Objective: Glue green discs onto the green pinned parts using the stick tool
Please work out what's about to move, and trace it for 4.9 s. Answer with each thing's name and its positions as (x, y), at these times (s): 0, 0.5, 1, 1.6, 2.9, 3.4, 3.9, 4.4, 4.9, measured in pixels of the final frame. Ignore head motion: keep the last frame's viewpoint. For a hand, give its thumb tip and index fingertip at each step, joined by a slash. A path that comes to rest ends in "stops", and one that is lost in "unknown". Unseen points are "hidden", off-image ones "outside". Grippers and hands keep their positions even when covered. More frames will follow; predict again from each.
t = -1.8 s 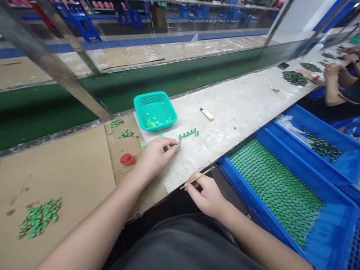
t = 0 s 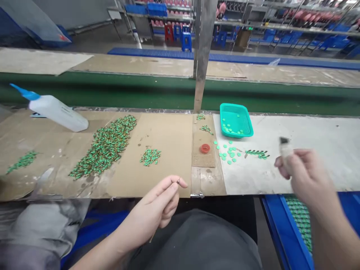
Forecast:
thin wooden stick tool with metal tip: (165, 211) (166, 250) (165, 253) (168, 250) (186, 220) stops
small blade with white wrapped handle: hidden (195, 217) (196, 219) (200, 217) (200, 226) (200, 227) (201, 226) (202, 219) (201, 224)
left hand: (181, 182)/(183, 190) (186, 210)/(183, 229) (187, 217)/(183, 237) (186, 215)/(178, 234) (186, 219)/(185, 239) (186, 219)/(185, 240) (187, 219)/(180, 242) (187, 218)/(182, 241) (189, 221)/(178, 244)

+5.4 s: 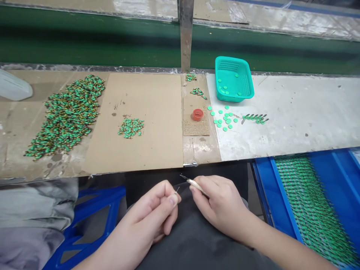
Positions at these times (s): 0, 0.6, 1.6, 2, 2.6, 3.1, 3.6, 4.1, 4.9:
thin wooden stick tool with metal tip: (177, 191) (184, 174) (203, 188) stops
small blade with white wrapped handle: (194, 184) (203, 165) (224, 163) (221, 163) (222, 162) (223, 166) (223, 165) (224, 163) (224, 162)
left hand: (178, 192)/(169, 211) (188, 171)/(187, 183) (219, 161)/(215, 169) (220, 162)/(209, 174) (221, 163)/(207, 176) (221, 164)/(208, 176) (220, 163)/(208, 176) (218, 164)/(214, 171) (220, 167)/(212, 172)
right hand: (194, 188)/(199, 202) (201, 164)/(200, 170) (221, 161)/(220, 164) (218, 160)/(219, 167) (217, 159)/(219, 167) (216, 161)/(219, 168) (216, 161)/(219, 168) (219, 159)/(221, 166) (219, 160)/(221, 167)

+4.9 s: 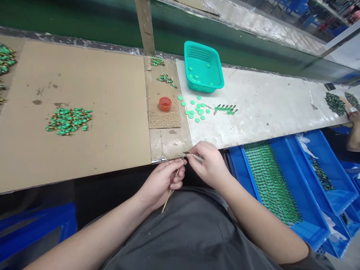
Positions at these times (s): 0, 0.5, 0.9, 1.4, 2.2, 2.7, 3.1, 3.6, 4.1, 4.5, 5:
thin wooden stick tool with metal tip: (172, 188) (172, 188) (172, 189) (172, 189) (164, 196) (172, 195) (169, 195) (167, 196) (164, 184) (168, 184) (155, 183)
small blade with white wrapped handle: (196, 157) (196, 160) (196, 158) (195, 157) (203, 169) (181, 192) (187, 186) (176, 191) (196, 195) (196, 191) (191, 192)
left hand: (189, 162)/(183, 169) (192, 162)/(182, 171) (193, 163)/(182, 171) (194, 163)/(182, 171) (186, 164)/(184, 173) (174, 190)/(161, 221) (173, 193)/(170, 213) (170, 190)/(168, 216) (166, 183)/(166, 200) (172, 181)/(171, 200) (178, 177)/(173, 184)
right hand: (190, 155)/(193, 163) (191, 156)/(194, 163) (190, 156)/(194, 163) (192, 154)/(194, 162) (200, 168)/(201, 178) (184, 197)/(181, 207) (185, 186)/(182, 197) (179, 192)/(179, 205) (184, 169)/(186, 184) (180, 175)/(185, 184) (182, 167)/(185, 180)

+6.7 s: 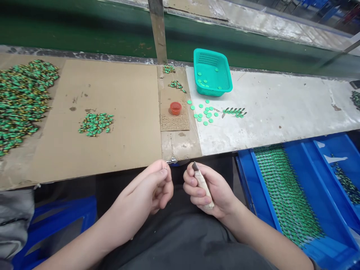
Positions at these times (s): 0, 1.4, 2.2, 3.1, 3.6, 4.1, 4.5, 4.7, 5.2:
thin wooden stick tool with metal tip: (152, 201) (177, 184) (176, 183) (175, 181) (175, 183) (173, 183) (172, 181) (173, 182) (152, 214)
small blade with white wrapped handle: (202, 185) (186, 184) (184, 180) (184, 180) (186, 176) (180, 183) (185, 175) stops
left hand: (167, 167)/(166, 188) (181, 186)/(170, 207) (181, 187)/(168, 208) (175, 183)/(168, 208) (176, 181)/(172, 203) (175, 181)/(164, 200) (174, 178)/(169, 197) (175, 179)/(168, 200) (176, 177)/(174, 197)
right hand: (192, 168)/(193, 175) (189, 181)/(188, 194) (188, 182)/(191, 196) (188, 180)/(192, 195) (189, 179)/(192, 192) (183, 181)/(185, 194) (186, 178)/(188, 193) stops

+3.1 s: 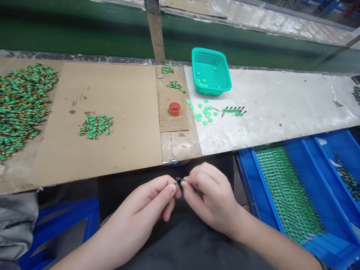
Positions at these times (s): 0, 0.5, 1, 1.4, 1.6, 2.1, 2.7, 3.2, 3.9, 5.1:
thin wooden stick tool with metal tip: (175, 182) (175, 184) (173, 183) (173, 182) (173, 182) (153, 215) (155, 214) (175, 183) (137, 174) (206, 128)
small blade with white wrapped handle: (185, 181) (186, 176) (181, 184) (185, 175) (186, 173) (186, 174) (183, 184) (181, 181) (248, 93) (86, 88)
left hand: (176, 184)/(170, 209) (176, 182)/(173, 203) (175, 182)/(165, 201) (174, 179)/(170, 198) (175, 180)/(169, 201) (177, 178)/(175, 197) (176, 179)/(170, 203) (176, 183)/(167, 205) (147, 153)/(150, 166) unknown
right hand: (188, 181)/(192, 195) (189, 180)/(193, 193) (184, 182)/(186, 195) (186, 179)/(188, 193) (186, 179)/(189, 193) (188, 178)/(191, 193) (185, 181)/(188, 196) (185, 177)/(190, 193) (236, 72)/(239, 83) (200, 120)/(197, 122)

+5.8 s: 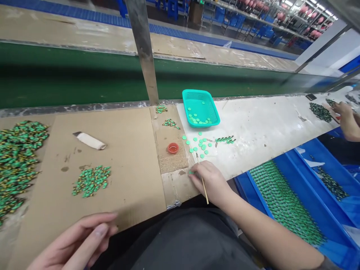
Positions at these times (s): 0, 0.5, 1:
thin wooden stick tool with metal tip: (202, 181) (221, 187) (219, 184)
green disc: (190, 173) (178, 185) (178, 185)
right hand: (191, 173)/(190, 176) (204, 171)/(197, 164) (199, 173)/(192, 170)

